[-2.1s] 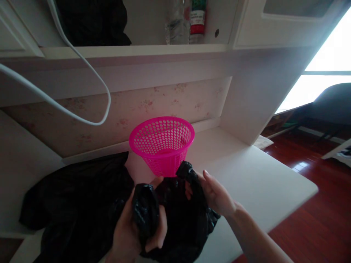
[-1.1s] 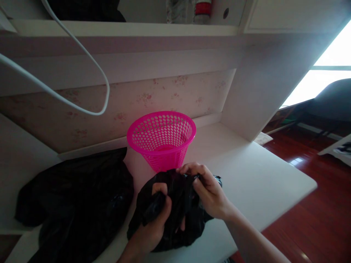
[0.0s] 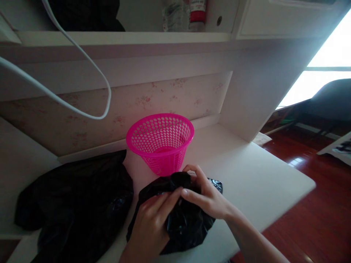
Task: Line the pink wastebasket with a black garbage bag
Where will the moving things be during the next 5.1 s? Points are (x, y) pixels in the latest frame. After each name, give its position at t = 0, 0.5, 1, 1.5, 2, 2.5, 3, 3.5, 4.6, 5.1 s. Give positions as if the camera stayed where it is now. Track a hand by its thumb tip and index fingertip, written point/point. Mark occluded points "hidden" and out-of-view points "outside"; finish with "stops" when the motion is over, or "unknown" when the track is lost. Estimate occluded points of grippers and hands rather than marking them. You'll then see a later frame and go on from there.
filled black garbage bag with handles: (177, 213) (178, 216) (178, 217) (174, 221) (173, 211) (175, 210) (172, 206) (170, 209) (258, 163) (245, 164)
left hand: (172, 210)/(187, 190) (165, 195)/(168, 183) (169, 194)/(169, 187) (166, 196)/(169, 190) (161, 189)/(163, 184) (158, 186)/(162, 188) (131, 185)/(135, 188) (142, 212)/(138, 195) (126, 208)/(116, 199) (68, 223)/(68, 219)
right hand: (181, 194)/(179, 177) (187, 205)/(181, 197) (179, 207)/(173, 189) (168, 234)/(169, 204) (174, 214)/(173, 202) (181, 197)/(190, 209) (236, 192)/(224, 193) (190, 219)/(188, 179) (257, 149)/(264, 147) unknown

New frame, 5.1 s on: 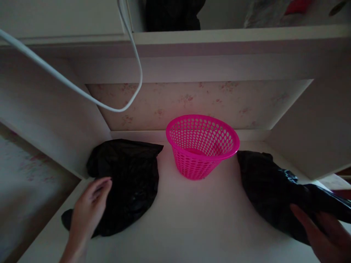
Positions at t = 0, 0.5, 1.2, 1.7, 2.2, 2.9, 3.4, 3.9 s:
filled black garbage bag with handles: (310, 208) (284, 199) stops
empty black garbage bag: (124, 186) (119, 190) (89, 175) (166, 103) (189, 134) (200, 135) (202, 140) (199, 152)
left hand: (114, 183)/(113, 180) (107, 176)/(106, 179) (117, 213)/(114, 188) (120, 124)/(127, 115) (172, 132)/(166, 123) (165, 129)/(162, 125) (162, 128)/(164, 125) (157, 139)/(156, 139)

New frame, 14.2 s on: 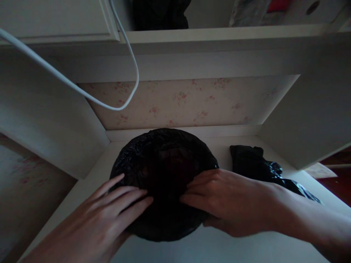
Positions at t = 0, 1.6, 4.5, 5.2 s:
empty black garbage bag: (165, 183) (174, 179) (168, 180) (168, 179)
left hand: (134, 221)/(157, 208) (195, 241)/(168, 227) unknown
right hand: (203, 215)/(187, 207) (190, 238)/(190, 218) (197, 197)/(191, 188) unknown

